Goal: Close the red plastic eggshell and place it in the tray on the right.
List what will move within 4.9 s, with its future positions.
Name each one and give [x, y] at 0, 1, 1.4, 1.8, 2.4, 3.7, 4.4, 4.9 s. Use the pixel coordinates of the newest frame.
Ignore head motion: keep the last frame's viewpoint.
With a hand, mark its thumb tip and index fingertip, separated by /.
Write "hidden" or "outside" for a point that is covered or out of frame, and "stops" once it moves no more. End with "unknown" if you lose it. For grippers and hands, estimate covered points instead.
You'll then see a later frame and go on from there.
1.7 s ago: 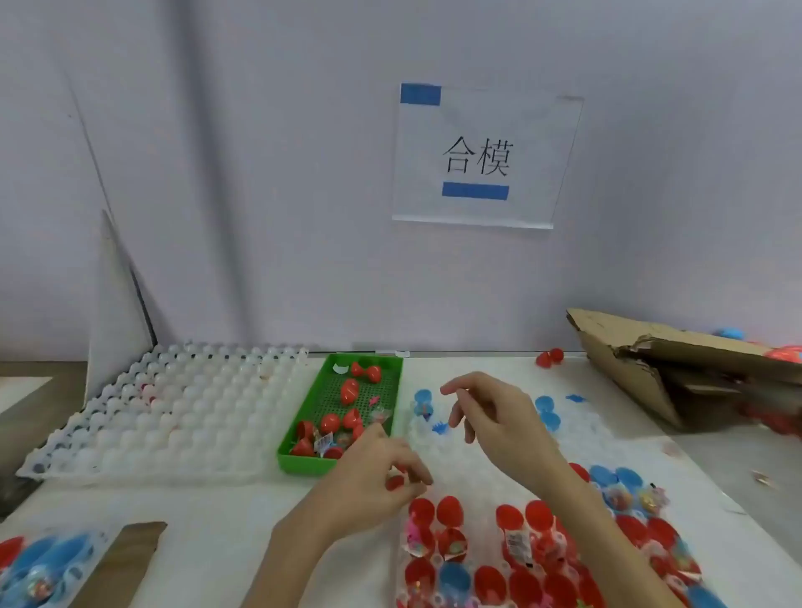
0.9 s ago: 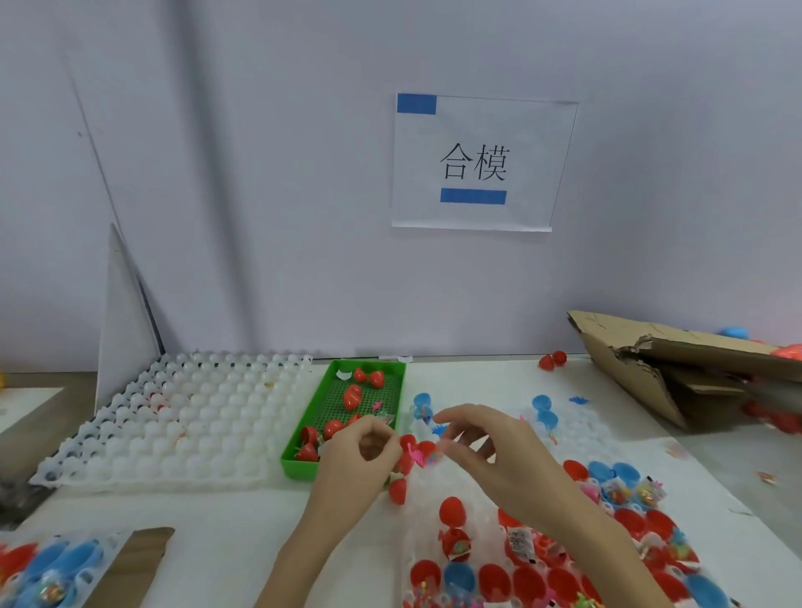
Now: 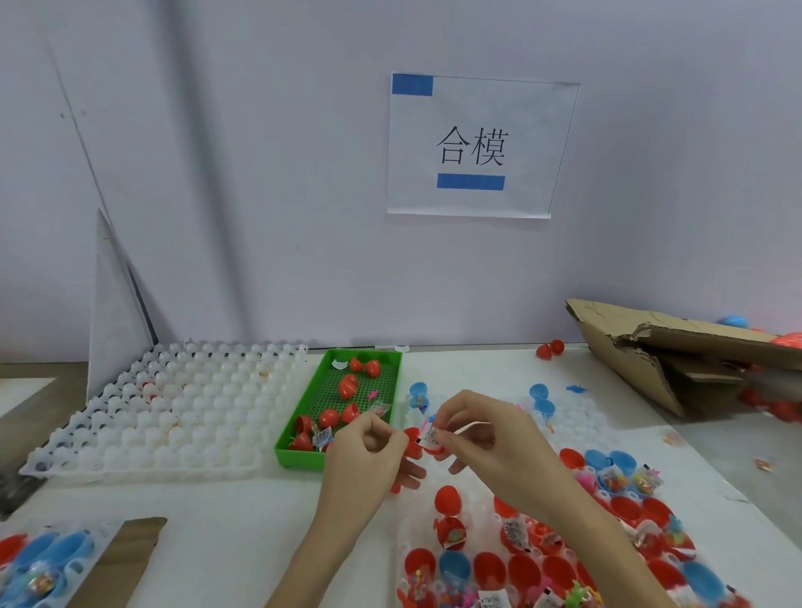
red plastic eggshell: [422, 441] [430, 417] [431, 412] [427, 417] [420, 424] [420, 409] [419, 417] [422, 416]
red eggshell half: [397, 484] [397, 448] [397, 485] [396, 481] [392, 450] hidden [395, 449] [395, 449]
left hand: [400, 432]/[398, 442] [437, 428]/[427, 398] [438, 423]/[425, 394] [438, 429]/[422, 395] [425, 429]/[429, 411] [422, 412]/[419, 390] [437, 426]/[422, 401] [436, 426]/[423, 393]
right hand: [438, 433]/[435, 427] [437, 415]/[442, 404] [444, 406]/[439, 390] [443, 411]/[435, 396] [434, 412]/[427, 403] [435, 404]/[435, 391] [437, 403]/[428, 393] [436, 405]/[434, 392]

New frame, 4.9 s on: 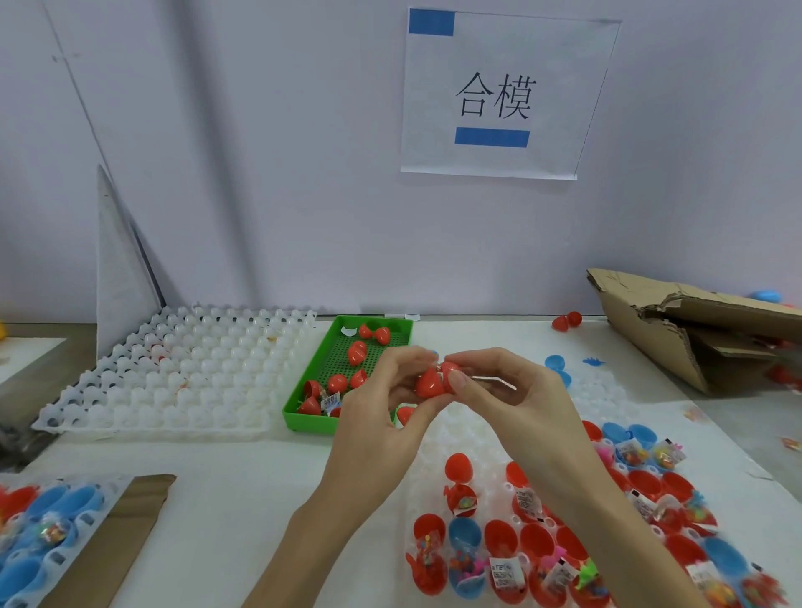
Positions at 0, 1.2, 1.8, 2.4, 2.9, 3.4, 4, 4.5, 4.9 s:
left hand: [450, 392]/[436, 358] [436, 393]/[408, 337] [429, 387]/[410, 353] [440, 387]/[430, 327] [445, 390]/[443, 346] [450, 392]/[429, 344] [440, 394]/[425, 335] [441, 394]/[436, 338] [442, 397]/[441, 346]
right hand: [451, 371]/[449, 357] [428, 383]/[428, 363] [429, 383]/[431, 361] [441, 366]/[427, 358] [442, 365]/[404, 372] [444, 360]/[405, 368] [449, 362]/[421, 353] [449, 367]/[421, 362] [453, 371]/[424, 364]

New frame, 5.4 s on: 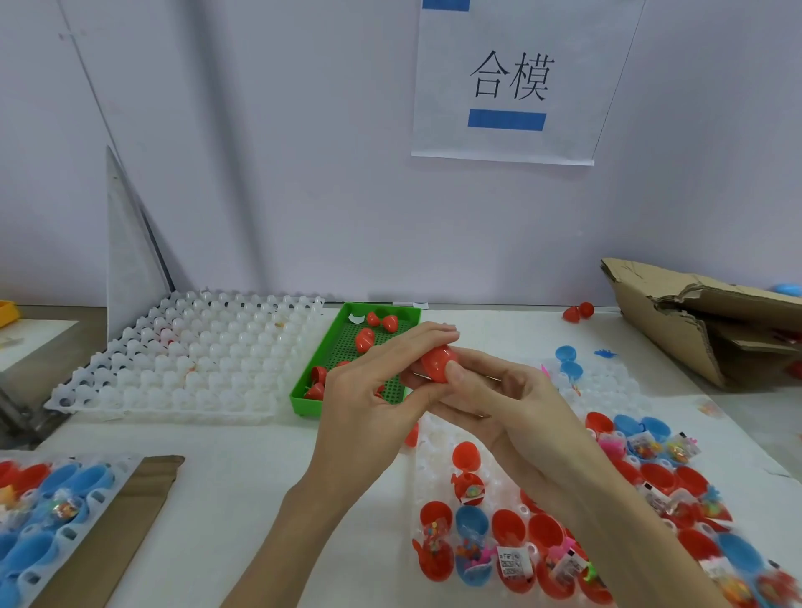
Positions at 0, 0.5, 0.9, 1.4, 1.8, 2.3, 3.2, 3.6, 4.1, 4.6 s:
red plastic eggshell: [436, 364] [439, 371] [438, 362] [442, 362] [442, 365] [443, 365] [434, 348] [448, 353] [450, 357] [449, 362]
red eggshell half: [412, 435] [413, 436] [413, 436] [413, 436] [413, 436] [411, 402] hidden hidden hidden [418, 434]
left hand: [448, 381]/[445, 330] [444, 383]/[443, 339] [459, 378]/[448, 334] [467, 381]/[456, 325] [457, 383]/[457, 337] [461, 381]/[456, 338] [421, 345]/[445, 318] [429, 364]/[461, 329] [437, 357]/[464, 327] [433, 354]/[448, 352]
right hand: [449, 361]/[427, 346] [451, 372]/[431, 354] [456, 344]/[411, 360] [459, 348]/[417, 360] [460, 349]/[417, 353] [464, 345]/[414, 363] [441, 363]/[455, 321] [441, 367]/[455, 326] [443, 370]/[455, 337] [433, 376]/[454, 331]

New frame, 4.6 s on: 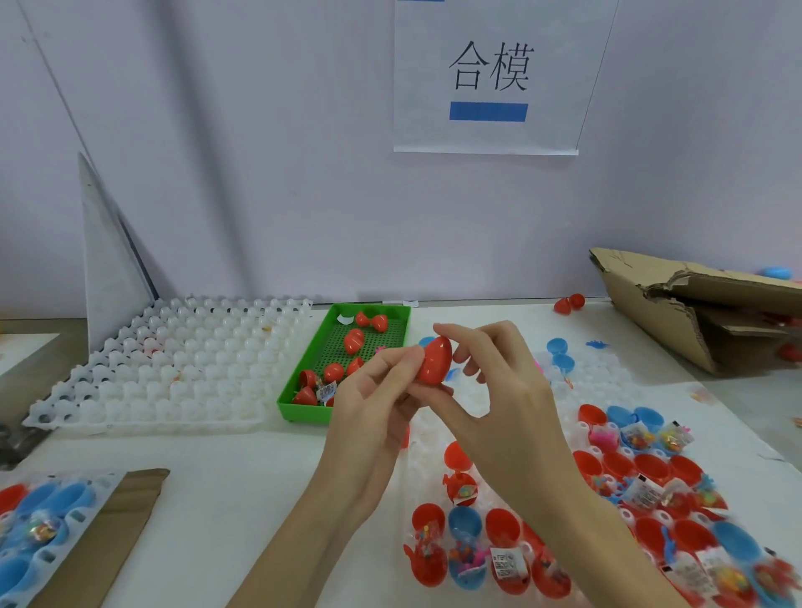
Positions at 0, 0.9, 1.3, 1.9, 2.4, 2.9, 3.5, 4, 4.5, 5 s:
red plastic eggshell: [435, 361] [602, 247] [678, 259] hidden hidden hidden hidden hidden hidden hidden
red plastic eggshell: [460, 474] [460, 474] [460, 474] [460, 474] [460, 474] [468, 417] [472, 396] [439, 386] [437, 381] [423, 390]
red eggshell half: [406, 436] [405, 434] [404, 411] [402, 384] [397, 382] [399, 414] hidden hidden hidden hidden
clear egg tray with red and blue shells: [543, 448] [543, 448] [543, 448] [528, 413] stops
left hand: [418, 353]/[434, 350] [396, 350]/[430, 369] [430, 379]/[438, 391] [442, 399]/[438, 373] [428, 388]/[439, 376] [434, 378]/[443, 374] [463, 398]/[459, 392] [432, 369]/[431, 364] stops
right hand: [419, 376]/[439, 328] [605, 235]/[583, 231] [628, 313]/[614, 318] [601, 337]/[598, 353] [462, 392]/[449, 386] [469, 378]/[465, 381] [480, 363]/[480, 368] [444, 378]/[444, 348] [442, 371]/[452, 344] [442, 371]/[444, 352]

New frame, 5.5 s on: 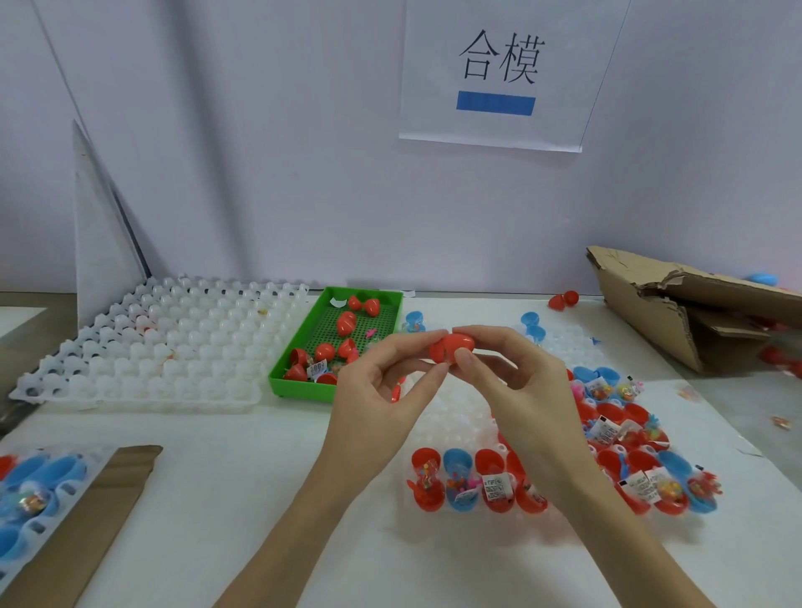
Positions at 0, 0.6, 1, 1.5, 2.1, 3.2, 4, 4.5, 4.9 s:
red plastic eggshell: [452, 349] [446, 344] [439, 351] [457, 363] [465, 369] [456, 366] [454, 374] [654, 237] hidden
left hand: [440, 366]/[441, 334] [439, 360]/[428, 323] [440, 370]/[428, 336] [447, 384]/[437, 351] [454, 388]/[444, 353] [458, 381]/[446, 347] [437, 347]/[456, 376] [391, 330]/[429, 378] [390, 330]/[428, 378]
right hand: [457, 349]/[457, 329] [461, 344]/[457, 327] [447, 361]/[446, 323] [433, 374]/[437, 355] [444, 374]/[447, 377] [427, 378]/[442, 347] [437, 381]/[434, 358] [616, 235]/[599, 230] [529, 353]/[523, 354]

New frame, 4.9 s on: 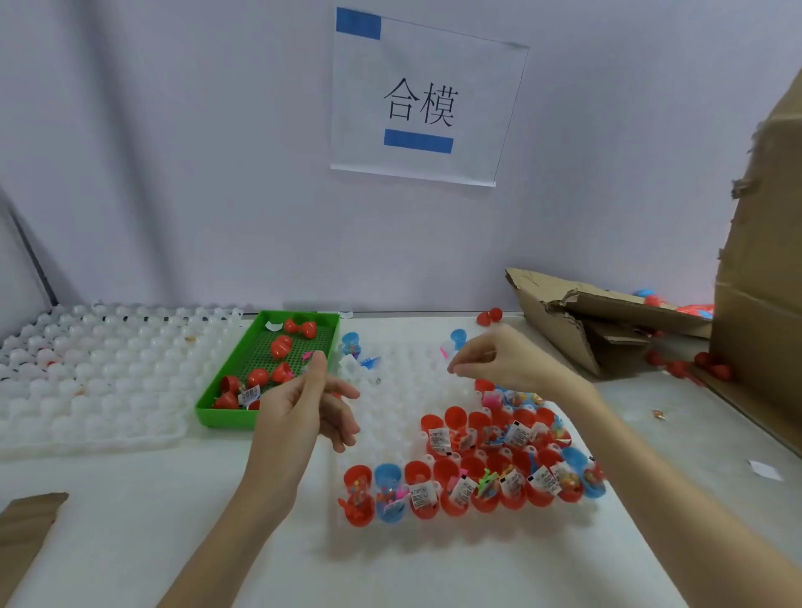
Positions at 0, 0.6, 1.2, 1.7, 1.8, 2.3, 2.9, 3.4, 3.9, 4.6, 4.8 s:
red plastic eggshell: [489, 392] [488, 388] [376, 387] [360, 375] [359, 374] [349, 375] [348, 367] [348, 362] [364, 368] stops
left hand: [319, 353]/[356, 397] [320, 354]/[354, 397] [380, 398]/[369, 382] [354, 389]/[364, 363] [350, 387]/[361, 360] [346, 378]/[352, 349] [346, 374]/[341, 348] [346, 369]/[341, 342] [350, 366]/[366, 361] [366, 371]/[357, 358] [373, 385]/[356, 362]
right hand: [454, 367]/[449, 368] [486, 370]/[481, 367] [399, 376]/[397, 383] [368, 371]/[365, 354] [368, 371]/[363, 356] [362, 374]/[352, 358] [364, 363]/[359, 346] [373, 362]/[361, 331] [361, 378]/[362, 343] stops

